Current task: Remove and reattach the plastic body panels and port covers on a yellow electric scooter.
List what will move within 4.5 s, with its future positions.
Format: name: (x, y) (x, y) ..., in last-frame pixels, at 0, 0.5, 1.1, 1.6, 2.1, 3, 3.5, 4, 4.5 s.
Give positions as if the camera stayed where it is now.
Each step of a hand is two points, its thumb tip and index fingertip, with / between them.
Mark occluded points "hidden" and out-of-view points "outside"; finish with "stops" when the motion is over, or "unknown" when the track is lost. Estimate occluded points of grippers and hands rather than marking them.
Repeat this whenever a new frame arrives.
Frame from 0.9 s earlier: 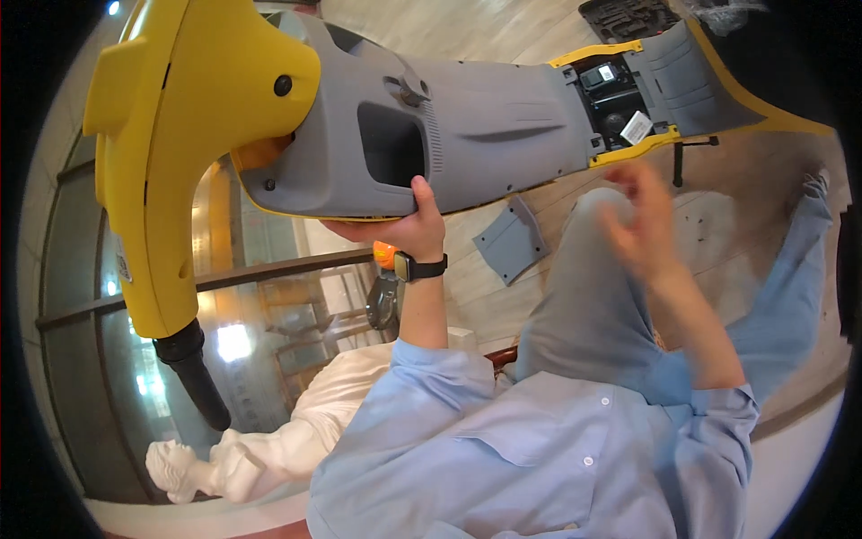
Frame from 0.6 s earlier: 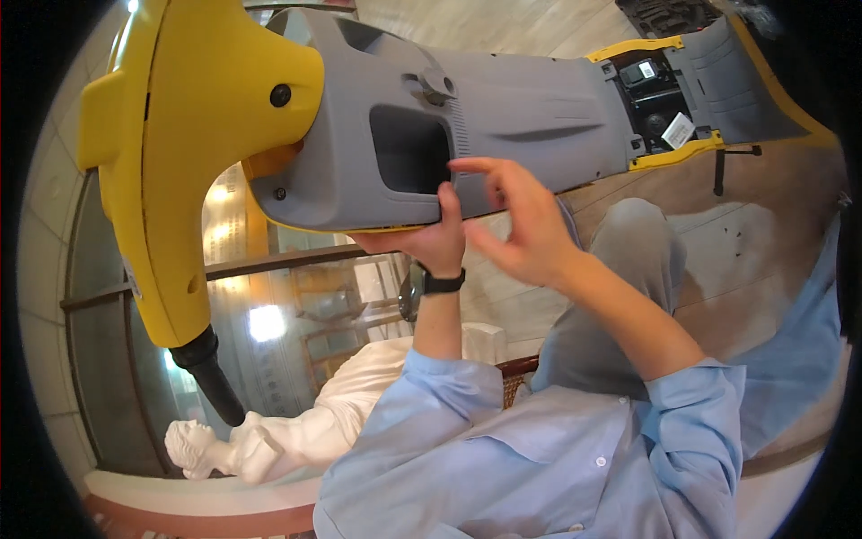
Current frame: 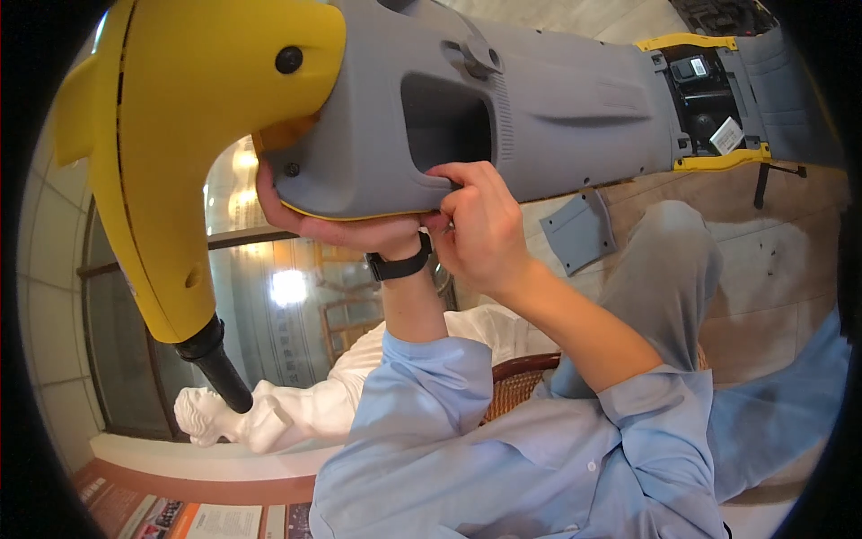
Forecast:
yellow front fairing panel: (370, 217) (447, 208) (409, 201) (432, 159) (472, 126) (483, 106) (431, 167) (398, 229) hidden
left hand: (295, 234)/(257, 165) (403, 193)/(377, 116) (390, 197)/(340, 166) (435, 169)/(452, 139) (488, 162)/(495, 139) (504, 158)/(511, 141) (507, 153)/(520, 134) (532, 158)/(544, 146) (524, 177)/(532, 167)
right hand: (436, 216)/(449, 206) (436, 217)/(463, 199) (436, 204)/(462, 190) (445, 195)/(470, 181) (471, 190)/(503, 167) (474, 186)/(510, 155) (460, 213)/(477, 178) (676, 182)/(693, 152) (608, 184)/(630, 167)

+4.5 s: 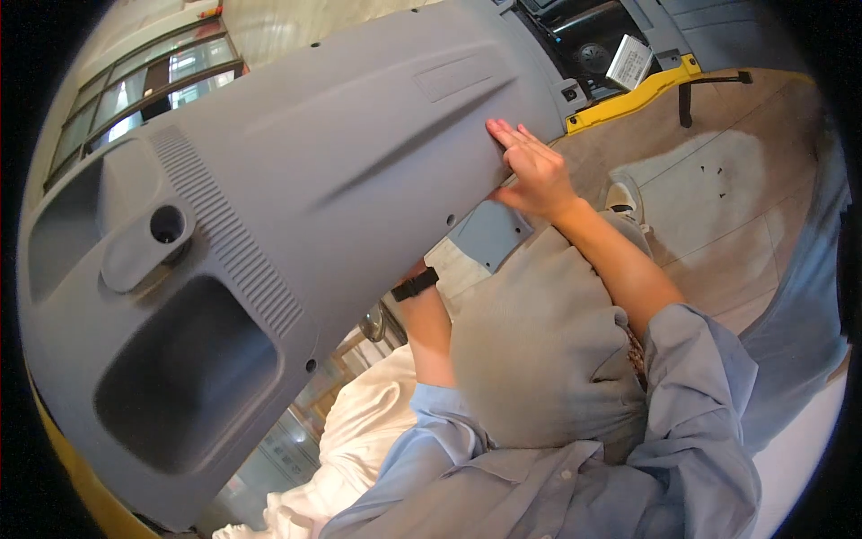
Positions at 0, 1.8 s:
left hand: (394, 209)/(400, 191) (390, 251)/(381, 232)
right hand: (491, 184)/(511, 155) (645, 175)/(651, 171)

